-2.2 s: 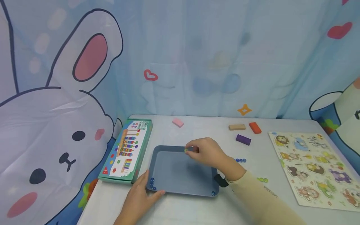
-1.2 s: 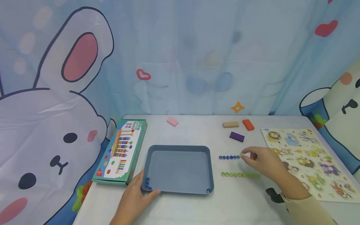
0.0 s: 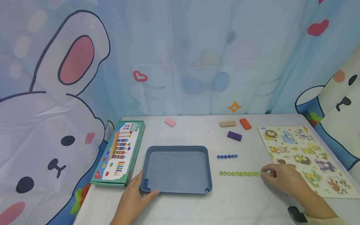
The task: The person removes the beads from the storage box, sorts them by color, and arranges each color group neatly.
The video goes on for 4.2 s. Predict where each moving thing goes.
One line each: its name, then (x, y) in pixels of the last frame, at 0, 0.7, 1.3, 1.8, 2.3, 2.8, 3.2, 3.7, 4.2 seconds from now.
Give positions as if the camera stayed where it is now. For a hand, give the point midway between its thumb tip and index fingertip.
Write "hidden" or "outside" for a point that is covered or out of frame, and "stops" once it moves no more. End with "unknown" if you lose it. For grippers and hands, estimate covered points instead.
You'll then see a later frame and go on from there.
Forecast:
blue glass bead: (146, 180) (146, 180) (146, 180) (146, 180) (146, 180) (146, 180) (146, 179) (147, 178) (159, 158)
right hand: (266, 175) (265, 176) (254, 160) (201, 153) (161, 164) (152, 175) (151, 177) (152, 177) (164, 158)

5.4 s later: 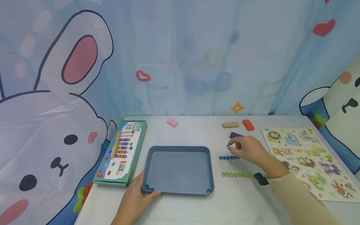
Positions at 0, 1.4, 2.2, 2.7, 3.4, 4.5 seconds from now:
blue glass bead: (228, 146) (242, 157) stops
right hand: (234, 148) (247, 157) (203, 149) (163, 164) (153, 185) (153, 184)

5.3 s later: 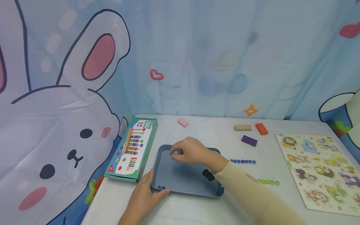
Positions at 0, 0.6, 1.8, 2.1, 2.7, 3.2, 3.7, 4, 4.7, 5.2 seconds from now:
blue glass bead: (172, 157) (198, 150) (256, 156) (258, 160) stops
right hand: (176, 157) (202, 150) (261, 158) (262, 162) (263, 164) (250, 151) (193, 158) (175, 170) (168, 188) (168, 189)

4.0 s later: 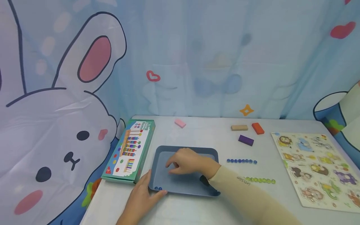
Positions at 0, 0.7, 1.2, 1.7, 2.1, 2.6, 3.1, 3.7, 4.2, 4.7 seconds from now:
blue glass bead: (160, 189) (160, 189) (161, 186) (165, 174) (180, 160) (213, 149) (242, 148) (259, 158) (260, 162) (260, 163)
right hand: (173, 171) (165, 188) (166, 189) (171, 175) (186, 161) (218, 152) (248, 152) (263, 160) (264, 165) (264, 158)

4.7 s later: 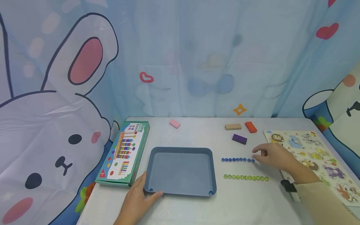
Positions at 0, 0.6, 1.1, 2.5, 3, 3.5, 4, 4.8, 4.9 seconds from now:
blue glass bead: (151, 190) (151, 190) (151, 190) (154, 184) (175, 163) (212, 151) (246, 151) (257, 161) (257, 161)
right hand: (257, 156) (209, 151) (167, 169) (160, 185) (181, 164) (217, 153) (250, 153) (261, 163) (261, 163)

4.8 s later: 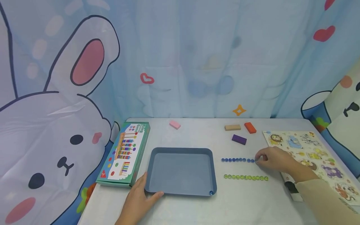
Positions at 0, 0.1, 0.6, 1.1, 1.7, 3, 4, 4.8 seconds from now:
right hand: (261, 163) (261, 163) (251, 152) (209, 163) (199, 181) (194, 180) (211, 191) (215, 192)

